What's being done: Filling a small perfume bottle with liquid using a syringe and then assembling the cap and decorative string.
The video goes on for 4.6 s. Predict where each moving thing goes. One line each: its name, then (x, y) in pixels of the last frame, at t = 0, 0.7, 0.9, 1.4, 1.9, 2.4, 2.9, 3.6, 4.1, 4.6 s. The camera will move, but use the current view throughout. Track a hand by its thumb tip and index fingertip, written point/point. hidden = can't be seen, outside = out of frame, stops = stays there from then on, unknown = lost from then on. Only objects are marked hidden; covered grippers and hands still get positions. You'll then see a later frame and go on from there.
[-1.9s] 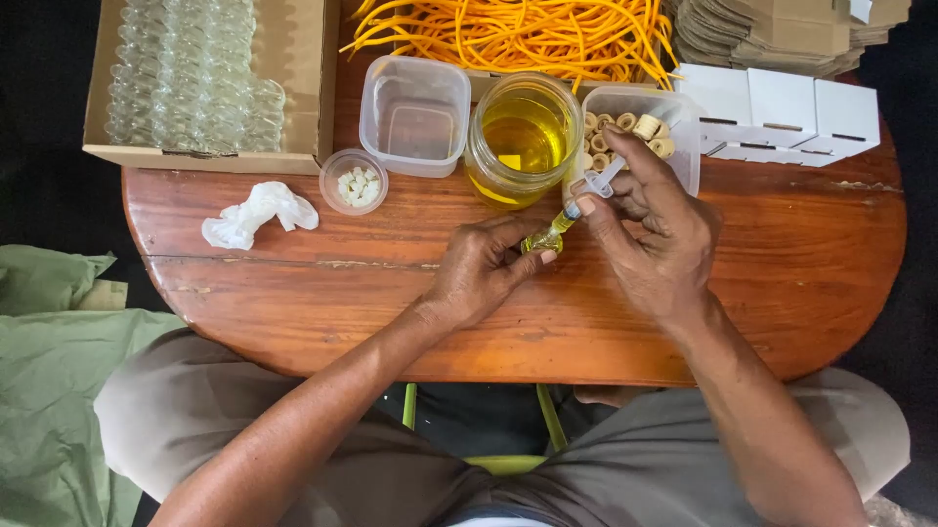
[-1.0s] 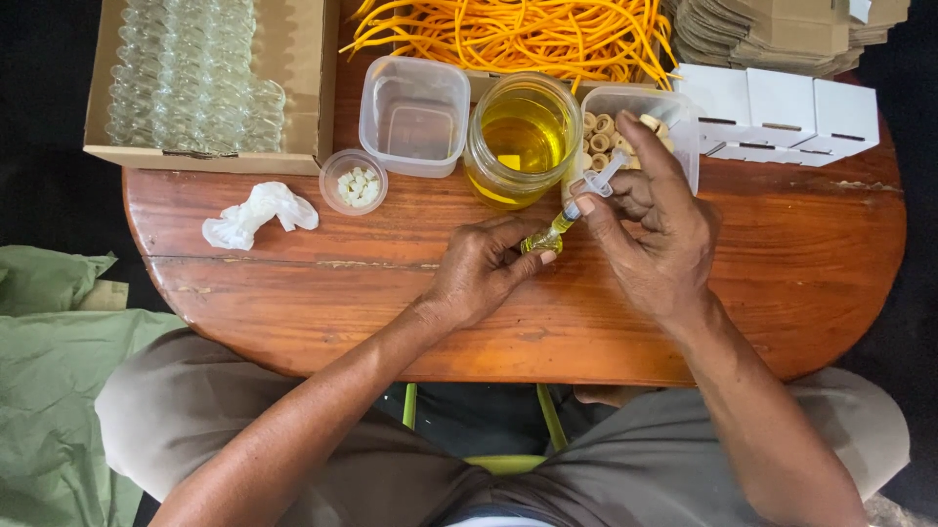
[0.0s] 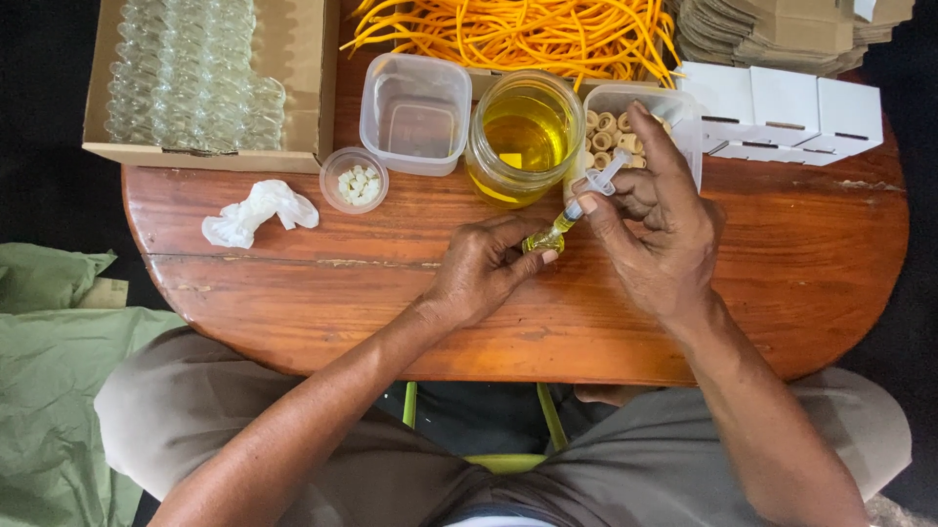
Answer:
right hand: (582, 195)/(639, 114) (586, 190)/(606, 141) (584, 191)/(605, 144) (585, 191)/(604, 140) (585, 191)/(604, 145) (584, 190)/(603, 139) (584, 193)/(606, 146) (584, 191)/(606, 144) (584, 193)/(616, 135) (585, 191)/(606, 149)

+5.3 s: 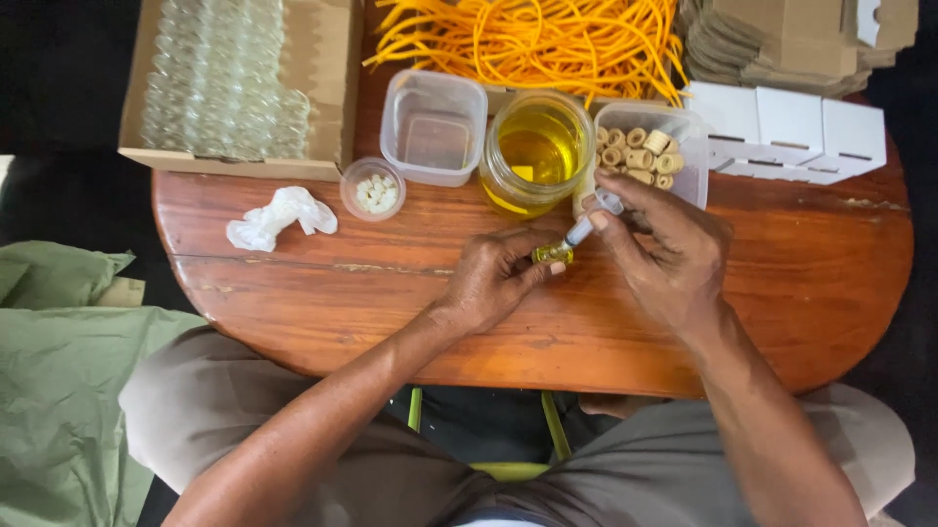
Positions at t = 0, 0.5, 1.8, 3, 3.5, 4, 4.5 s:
clear plastic syringe: (591, 218) (584, 226) (411, 131) (429, 137) stops
left hand: (562, 266)/(565, 239) (556, 263)/(560, 237) (562, 264)/(574, 242) (556, 262)/(560, 236) (554, 256)/(556, 234) (556, 253)/(557, 235) (546, 248)/(550, 217)
right hand: (597, 213)/(606, 177) (595, 223)/(601, 194) (446, 121)/(411, 105) (750, 208)/(736, 196) (585, 277)/(587, 279) (594, 268)/(589, 264) (711, 195)/(692, 195)

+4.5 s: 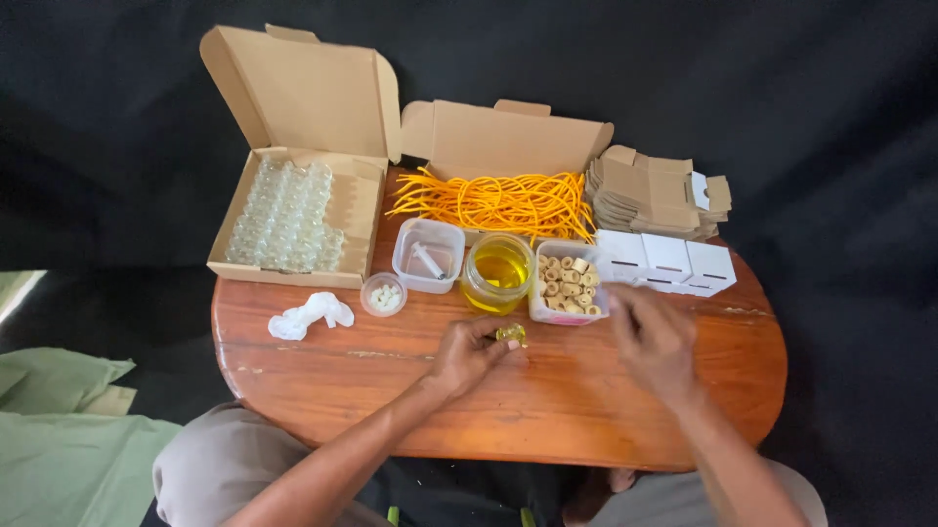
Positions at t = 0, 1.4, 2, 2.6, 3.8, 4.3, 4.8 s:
left hand: (513, 342)/(515, 319) (447, 339)/(453, 326) (490, 339)/(495, 319) (518, 333)/(523, 310) (512, 353)/(518, 331) (502, 349)/(509, 320) (350, 323)/(359, 321)
right hand: (612, 294)/(599, 294) (379, 297)/(386, 311) (384, 294)/(385, 316) (378, 292)/(380, 305) (490, 284)/(476, 278) (503, 306)/(493, 302) (394, 295)/(378, 286)

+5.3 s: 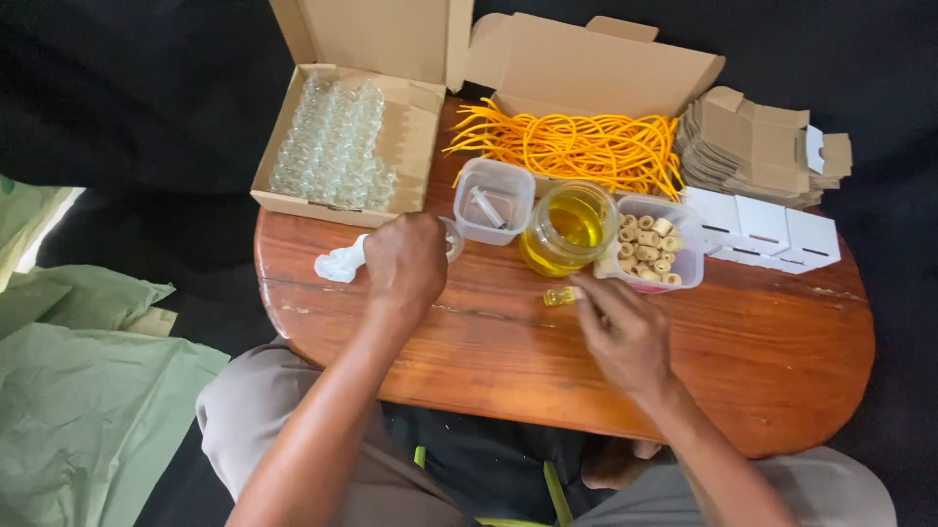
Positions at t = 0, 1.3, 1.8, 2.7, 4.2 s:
left hand: (426, 250)/(426, 249) (559, 292)/(557, 287) (566, 285)/(568, 282) (557, 287)/(560, 285) (551, 302)/(551, 304)
right hand: (579, 295)/(567, 280) (575, 309)/(574, 282) (568, 303)/(566, 284) (568, 304)/(564, 287) (569, 300)/(569, 299)

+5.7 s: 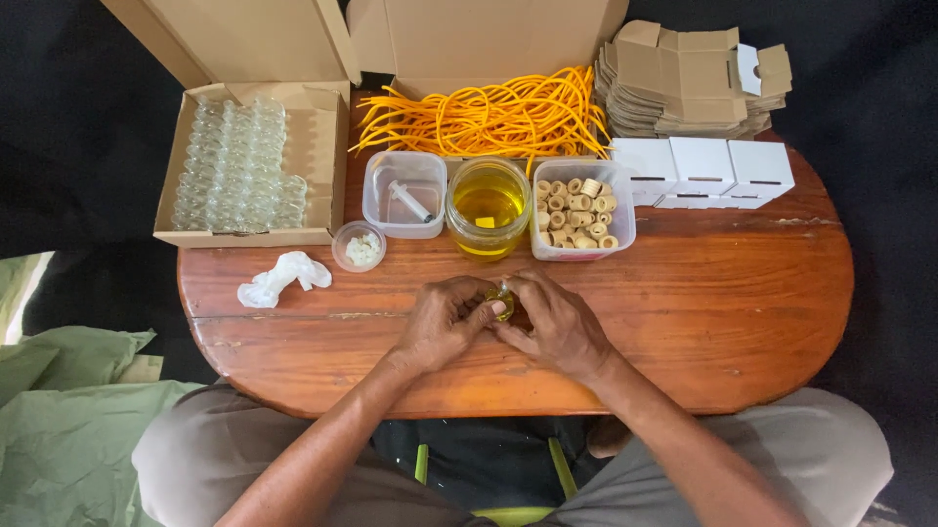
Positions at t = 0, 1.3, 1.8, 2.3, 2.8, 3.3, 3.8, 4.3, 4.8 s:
small glass perfume bottle: (501, 305) (506, 302) (512, 312) (512, 315) (511, 316) (498, 316) (464, 303) (487, 315) (513, 366)
left hand: (498, 301)/(500, 295) (517, 344)/(511, 260) (510, 339)/(510, 279) (511, 345)/(502, 271) (511, 344)/(505, 284) (504, 336)/(503, 285) (470, 318)/(453, 275) (476, 316)/(466, 272) (517, 369)/(514, 352)
right hand: (494, 316)/(503, 282) (516, 319)/(515, 279) (523, 326)/(520, 291) (521, 329)/(517, 298) (521, 334)/(520, 302) (516, 333)/(515, 294) (532, 308)/(528, 288) (524, 312)/(519, 298) (527, 314)/(515, 294)

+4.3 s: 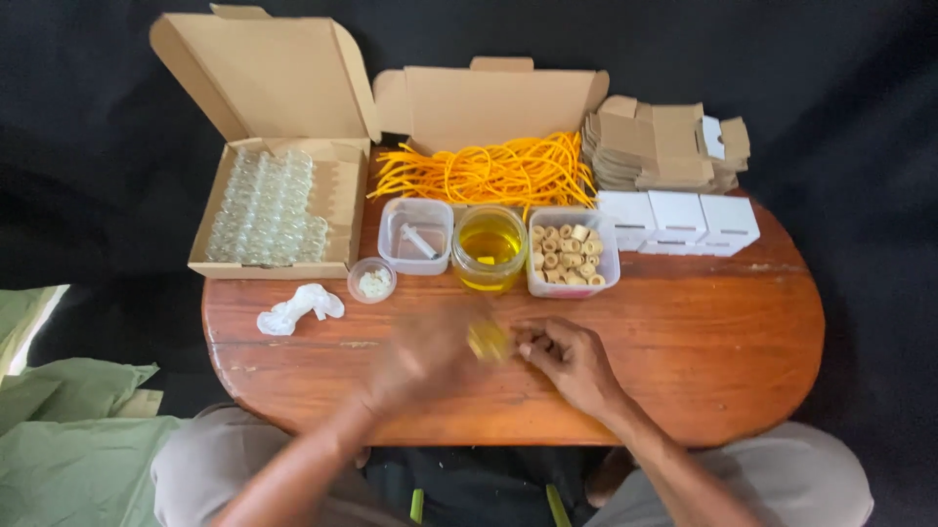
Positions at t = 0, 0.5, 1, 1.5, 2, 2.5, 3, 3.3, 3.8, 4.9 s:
small glass perfume bottle: (488, 341) (511, 389) (477, 334) (465, 320) (495, 348) (493, 354) (467, 320) (472, 318) (497, 365) (474, 335)
left hand: (478, 342)/(470, 301) (515, 391)/(513, 376) (499, 343)/(464, 307) (468, 334)/(454, 296) (493, 353)/(487, 318) (492, 355)/(486, 332) (472, 334)/(465, 295) (474, 337)/(465, 294) (491, 375)/(483, 362) (462, 352)/(462, 308)

